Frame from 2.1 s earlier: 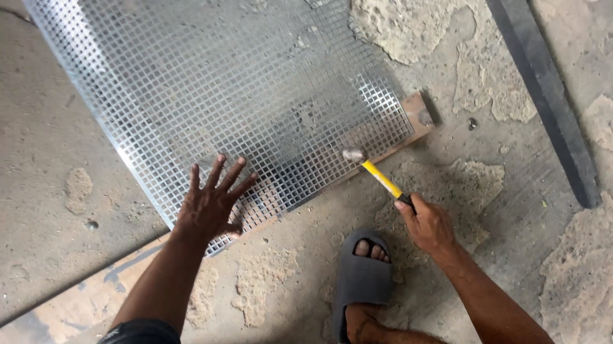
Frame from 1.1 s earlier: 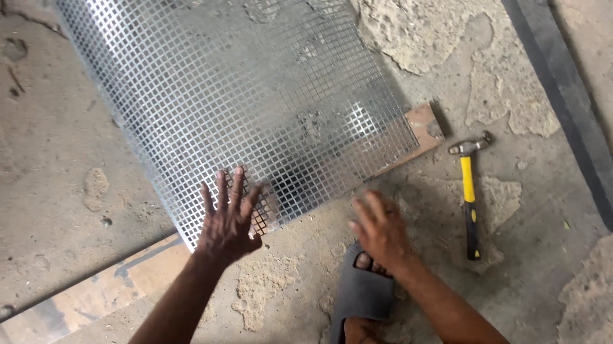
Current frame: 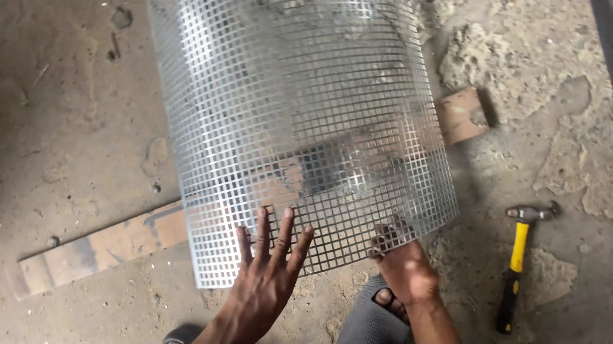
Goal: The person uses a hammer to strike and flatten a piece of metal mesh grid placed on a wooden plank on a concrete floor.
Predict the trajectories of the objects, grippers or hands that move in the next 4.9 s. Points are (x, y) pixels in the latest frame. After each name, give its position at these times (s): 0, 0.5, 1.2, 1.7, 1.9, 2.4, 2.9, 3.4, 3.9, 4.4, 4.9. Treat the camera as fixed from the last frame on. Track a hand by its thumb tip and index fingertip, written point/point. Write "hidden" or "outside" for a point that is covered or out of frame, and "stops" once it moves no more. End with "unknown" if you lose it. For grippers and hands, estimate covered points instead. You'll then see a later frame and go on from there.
yellow-handled hammer: (516, 268) (516, 268) (516, 268) (519, 263) (518, 270) (514, 171) (504, 165) (498, 158) (473, 154) (493, 146) (478, 158)
metal mesh sheet: (306, 119) (333, 106) (325, 110) (312, 92) (319, 86) (308, 83) (302, 89) (305, 85) (305, 86) stops
left hand: (269, 266)/(308, 230) (243, 264)/(284, 220) (378, 255)/(350, 205) (376, 212)/(366, 173) (377, 212)/(365, 171) (376, 214)/(371, 171) (382, 211)/(376, 167) (414, 187)/(408, 141) (416, 190)/(407, 143) (411, 193)/(408, 142) (408, 193)/(407, 142)
right hand: (403, 266)/(392, 225) (435, 209)/(442, 202) (435, 201)/(438, 203) (506, 277)/(532, 285) (504, 280)/(510, 286) (507, 197)/(498, 195) (496, 180)/(492, 189) (499, 179)/(503, 194) (473, 171)/(472, 182) (488, 163)/(489, 178) (471, 174)/(480, 189)

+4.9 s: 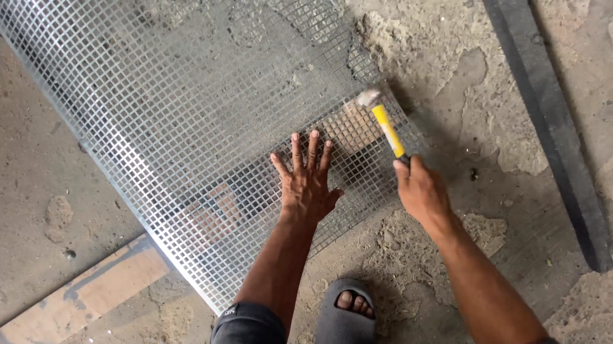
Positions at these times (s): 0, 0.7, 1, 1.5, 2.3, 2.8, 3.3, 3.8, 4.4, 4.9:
yellow-handled hammer: (396, 147) (401, 150) (403, 158) (381, 165) (391, 172) (375, 168) (349, 189) (343, 192) stops
metal mesh sheet: (211, 110) (211, 112) (212, 122) (225, 127) (226, 131) (234, 133) (238, 138) (232, 142) (222, 138) (238, 134)
left hand: (341, 194)/(328, 144) (336, 188)/(314, 138) (333, 196)/(294, 144) (325, 189)/(294, 145) (324, 191)/(293, 144) (317, 196)/(291, 149) (296, 208)/(260, 178) (296, 211)/(259, 180) (293, 215)/(258, 181) (293, 219)/(256, 182)
right hand: (392, 165)/(404, 176) (399, 167)/(408, 178) (401, 176)/(402, 190) (379, 186)/(387, 194) (389, 190)/(396, 195) (376, 188)/(389, 199) (348, 208)/(359, 213) (342, 208)/(353, 211) (341, 219)/(354, 226) (346, 213)/(358, 221)

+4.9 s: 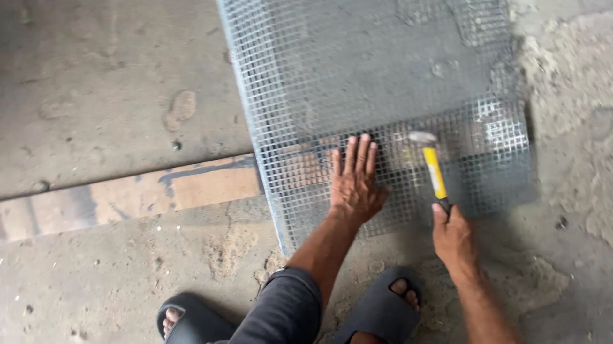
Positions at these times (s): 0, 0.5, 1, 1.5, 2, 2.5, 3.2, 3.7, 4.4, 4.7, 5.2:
yellow-handled hammer: (439, 189) (365, 160) (368, 167) (367, 178) (336, 170) (348, 166) (367, 156) (371, 166) (398, 173) (523, 232) (475, 213)
metal mesh sheet: (378, 96) (371, 81) (368, 85) (367, 87) (369, 87) (370, 85) (373, 80) (377, 89) (377, 87) (373, 92) (381, 98)
left hand: (391, 192)/(373, 146) (384, 182)/(374, 145) (388, 182)/(371, 143) (382, 180)/(372, 144) (387, 182)/(374, 143) (387, 183)/(380, 143) (392, 189)/(373, 142) (394, 191)/(374, 143) (393, 199)/(374, 150) (412, 240)/(397, 178) (393, 237)/(390, 187)
right hand: (440, 207)/(444, 219) (380, 173)/(398, 177) (383, 178)/(403, 177) (384, 187)/(399, 183) (349, 175)/(366, 171) (356, 177)/(362, 164) (385, 165)/(407, 165) (390, 174)/(402, 165) (408, 186)/(411, 199) (509, 252)/(493, 254) (474, 237)/(465, 234)

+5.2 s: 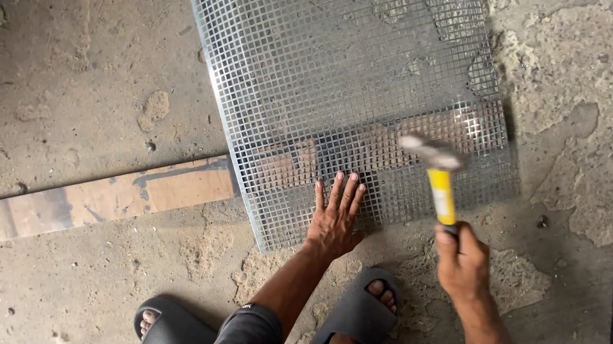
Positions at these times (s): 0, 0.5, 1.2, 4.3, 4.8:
yellow-handled hammer: (445, 212) (382, 185) (525, 260) stops
metal mesh sheet: (354, 96) (357, 72) (355, 78) (237, 98) (257, 82)
left hand: (368, 236)/(364, 186) (368, 239)/(365, 188) (284, 182)/(249, 170) unknown
right hand: (443, 236)/(435, 233) (398, 206)/(406, 210) (538, 246)/(554, 251) (326, 166)/(332, 171) (310, 168)/(308, 174)

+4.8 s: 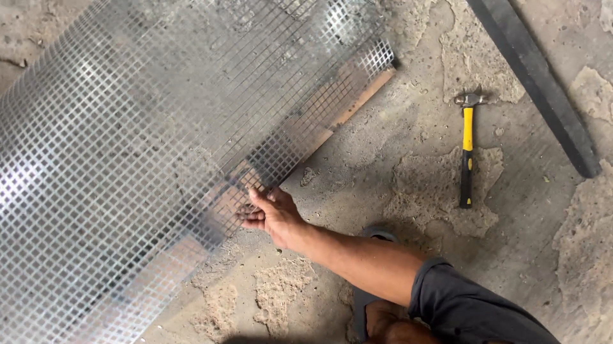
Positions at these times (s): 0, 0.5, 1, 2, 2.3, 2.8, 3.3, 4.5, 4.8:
metal mesh sheet: (158, 148) (139, 171) (137, 181) (96, 177) (110, 153) (150, 152) (160, 136) (153, 118) (157, 113)
right hand: (252, 189)/(257, 194) (235, 223)/(235, 223) (222, 225)/(233, 227) (234, 191)/(234, 196) (254, 186)/(255, 197) (256, 189)/(260, 200) (242, 186)/(239, 194) (245, 209)/(254, 224) (371, 176)/(378, 168)

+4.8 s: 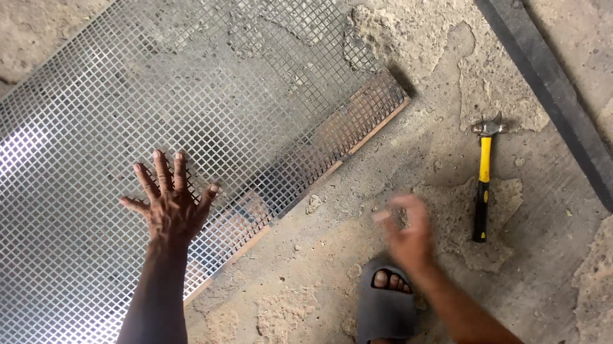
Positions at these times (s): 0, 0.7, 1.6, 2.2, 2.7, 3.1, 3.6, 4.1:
yellow-handled hammer: (484, 181) (493, 155) (434, 116) (421, 126) (416, 134) (414, 133) (402, 149) (375, 170)
metal mesh sheet: (168, 143) (180, 144) (169, 147) (167, 149) (161, 155) (163, 154) (157, 157) (156, 172)
right hand: (383, 214)/(390, 204) (475, 191)/(480, 187) (423, 146)/(434, 151) (423, 154)/(434, 159) (417, 161)/(424, 161) (414, 157)/(420, 165) (406, 170)/(410, 178) (381, 190)/(390, 196)

